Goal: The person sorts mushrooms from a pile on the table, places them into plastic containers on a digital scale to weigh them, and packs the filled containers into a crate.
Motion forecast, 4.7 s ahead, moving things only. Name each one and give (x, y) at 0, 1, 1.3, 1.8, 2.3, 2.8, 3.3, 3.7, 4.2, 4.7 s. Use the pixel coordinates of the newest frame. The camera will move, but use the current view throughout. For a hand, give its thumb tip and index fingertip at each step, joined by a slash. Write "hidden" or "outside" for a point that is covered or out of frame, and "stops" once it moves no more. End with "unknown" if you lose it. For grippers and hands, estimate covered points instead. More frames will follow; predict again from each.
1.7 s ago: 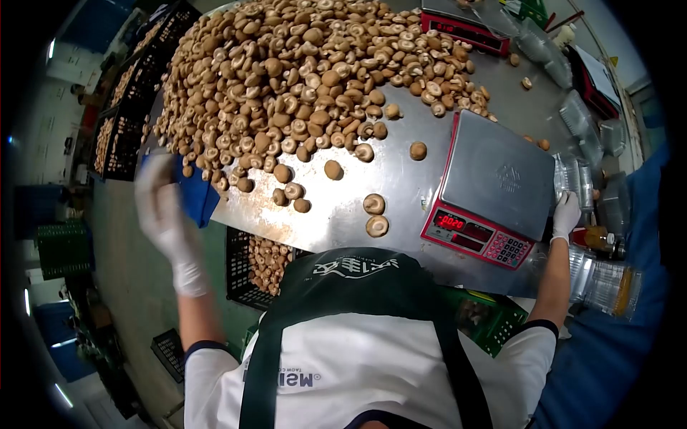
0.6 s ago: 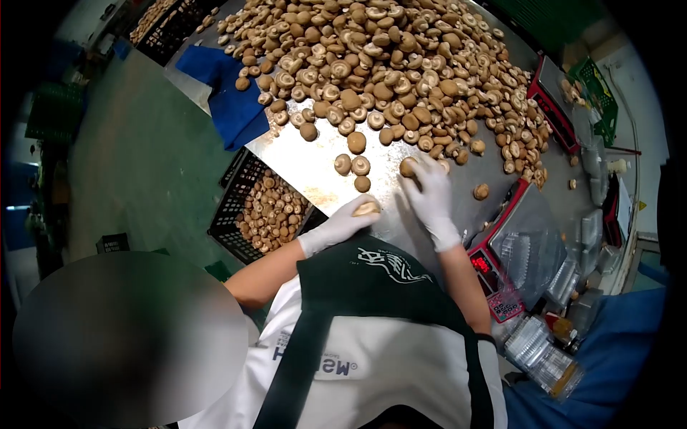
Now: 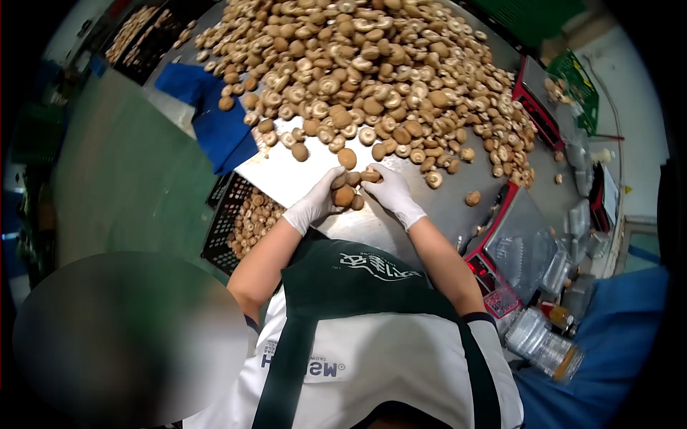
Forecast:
round brown mushroom: (347, 159) (347, 159) (339, 159) (323, 195) (332, 209) (337, 225) (319, 222) (322, 222) (329, 213) hidden
round brown mushroom: hidden hidden hidden hidden (406, 149) (350, 192) (325, 185) (327, 183) (329, 177) hidden
handful of brown mushrooms: hidden hidden hidden hidden hidden hidden hidden hidden (366, 146) (384, 142)
left hand: (342, 169)/(355, 175) (495, 226)/(505, 195) (357, 171)/(353, 153) (304, 162)/(316, 159) (325, 172)/(332, 167) (334, 176)/(349, 178) (314, 179)/(326, 176) (315, 182)/(329, 172) (329, 191)/(329, 160) (251, 222)/(236, 203)
right hand: (364, 184)/(370, 170) (553, 249)/(557, 237) (445, 104)/(447, 84) (378, 156)/(376, 144) (420, 141)/(408, 133) (364, 156)/(360, 142) (417, 125)/(403, 118) (363, 170)/(374, 165) (362, 149)/(366, 141) (391, 129)/(381, 122)

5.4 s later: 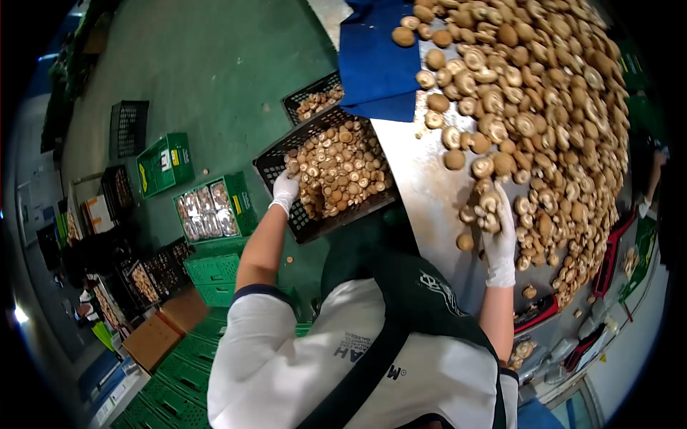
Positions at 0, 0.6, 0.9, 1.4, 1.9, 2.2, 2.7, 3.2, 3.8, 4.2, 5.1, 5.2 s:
handful of brown mushrooms: (488, 211) (472, 189) (478, 190) (515, 222) (517, 170) (527, 192) (515, 191) (515, 266) (522, 333) (517, 387) hidden hidden
handful of brown mushrooms: hidden (313, 172) (285, 118) (427, 160) (440, 181) (403, 124) (430, 96) (444, 134) (534, 267) (533, 378) hidden hidden
left hand: (300, 175)/(295, 169) (316, 171)/(307, 169) (291, 117)/(284, 112) (442, 169)/(441, 146) (444, 163)/(450, 156) (416, 105)/(418, 91) (439, 103)/(429, 92) (454, 116)/(451, 108) (552, 264)/(553, 258) (532, 385)/(541, 376) (451, 247)/(456, 236) (452, 243)/(455, 232)
right hand: (500, 203)/(496, 183) (480, 173)/(479, 170) (488, 178)/(481, 170) (510, 221)/(515, 210) (514, 182)/(515, 166) (528, 197)/(532, 182) (511, 197)/(522, 188) (535, 266)/(524, 247) (533, 340)/(534, 317) (516, 390)/(522, 389) (540, 240)/(558, 231) (519, 239)/(528, 228)

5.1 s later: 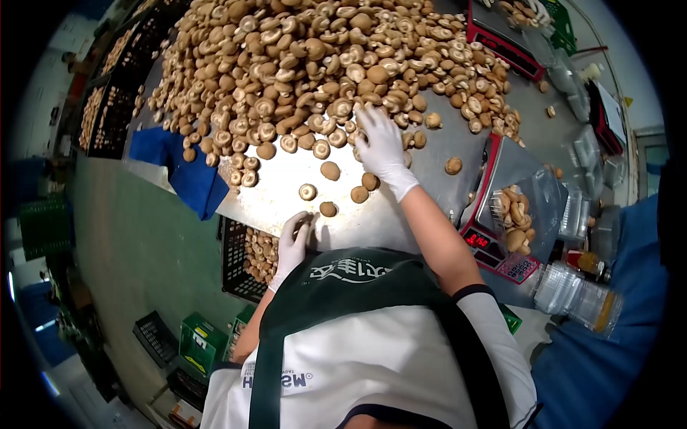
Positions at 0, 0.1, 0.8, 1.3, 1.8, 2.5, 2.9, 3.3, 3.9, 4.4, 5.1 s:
handful of brown mushrooms: hidden hidden (320, 185) (296, 193) (282, 189) (260, 206) (254, 204) (304, 193) (553, 233) hidden hidden
handful of brown mushrooms: hidden hidden hidden hidden hidden (278, 141) (281, 157) (358, 178) (557, 251) (537, 245) hidden
left hand: (306, 226)/(306, 215) (307, 222)/(308, 213) (306, 178)/(320, 173) (287, 173)/(302, 166) (262, 173)/(285, 167) (238, 195)/(268, 188) (232, 193)/(262, 184) (283, 176)/(322, 166) (551, 246)/(571, 216) (539, 218)/(542, 182) (400, 234)/(412, 215)
right hand: (361, 137)/(361, 111) (353, 157)/(347, 144) (337, 154)/(342, 140) (312, 153)/(317, 152) (280, 142)/(283, 136) (269, 127)/(269, 134) (274, 153)/(273, 153) (376, 153)/(342, 152) (571, 250)/(577, 236) (565, 241)/(560, 227) (540, 232)/(559, 218)

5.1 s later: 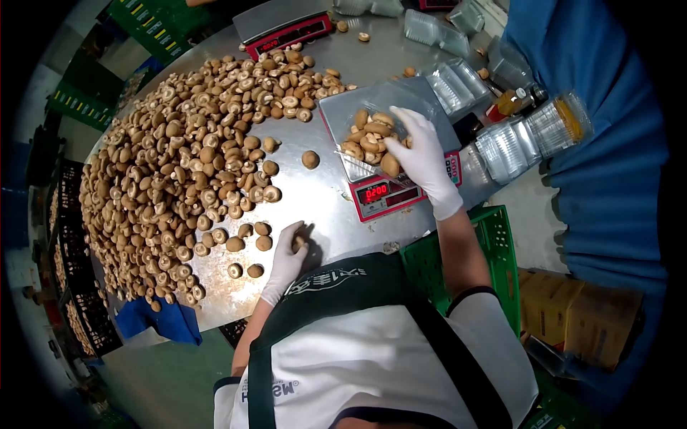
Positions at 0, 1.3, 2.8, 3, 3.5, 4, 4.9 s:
pair of brown mushrooms: (299, 240) (309, 222) (303, 224) (309, 228) (315, 224) stops
left hand: (305, 246)/(302, 225) (307, 246)/(298, 226) (280, 229)/(287, 218) (289, 233)/(291, 217) (286, 229)/(290, 216) (319, 140)/(337, 147) (325, 173)/(331, 179)
right hand: (391, 137)/(395, 109) (318, 216)/(312, 201) (297, 221)/(289, 210) (309, 213)/(303, 206) (457, 123)/(452, 112) (446, 115)/(439, 103) (451, 157)/(456, 147)

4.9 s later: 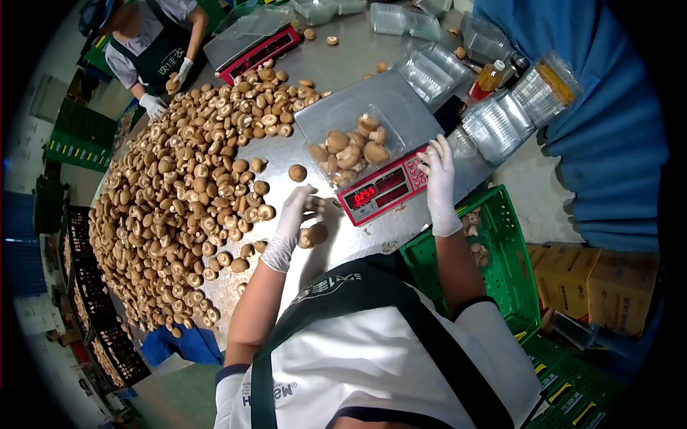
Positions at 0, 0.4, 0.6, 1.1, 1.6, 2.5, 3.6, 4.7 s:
clear plastic clamshell container: (350, 148) (350, 148) (375, 161) (502, 293) (477, 289) hidden hidden hidden
clear plastic clamshell container: hidden hidden hidden hidden hidden (418, 68) (353, 136) hidden
pair of brown mushrooms: (312, 235) (312, 235) (312, 235) (312, 235) (312, 235) (312, 235) hidden (263, 355)
left hand: (307, 186)/(315, 191) (284, 133)/(279, 123) (367, 170)/(352, 137) (398, 265)/(410, 242) (367, 251)/(372, 226) (271, 321)/(259, 313) (323, 247)/(312, 222) (261, 356)/(260, 349)
right hand: (432, 147)/(437, 135) (442, 178)/(444, 168) (404, 187)/(395, 180) (501, 293)/(509, 301) (477, 285)/(473, 280) (421, 88)/(426, 86) (375, 163)/(370, 142) (218, 259)/(212, 262)

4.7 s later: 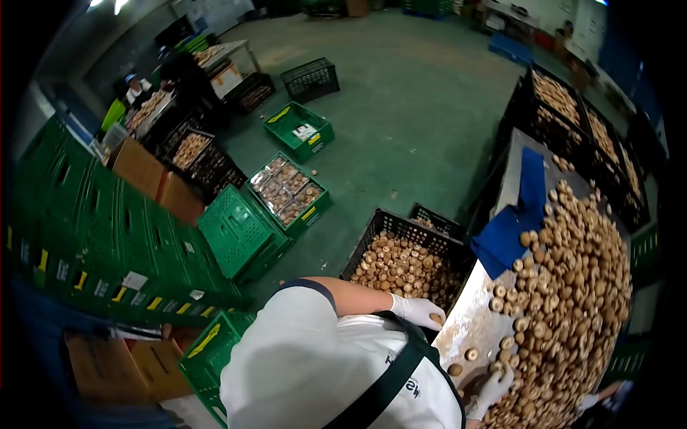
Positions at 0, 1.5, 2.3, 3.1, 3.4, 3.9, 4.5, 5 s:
pair of brown mushrooms: (436, 320) (424, 307) (447, 353) (455, 339) (455, 334) (451, 327) (479, 335) outside
handful of brown mushrooms: hidden hidden hidden (520, 380) (507, 360) (519, 337) (504, 366) outside
left hand: (439, 330)/(441, 323) (431, 314)/(427, 315) (467, 341)/(464, 354) (471, 324)/(475, 339) (473, 322)/(476, 335) (466, 314)/(471, 327) (496, 323)/(502, 335) outside
right hand: (500, 373)/(506, 365) (518, 359)/(526, 359) (508, 407)/(512, 386) (529, 383)/(530, 377) (506, 356)/(510, 361) (524, 333)/(534, 330) (509, 369)/(513, 358) outside

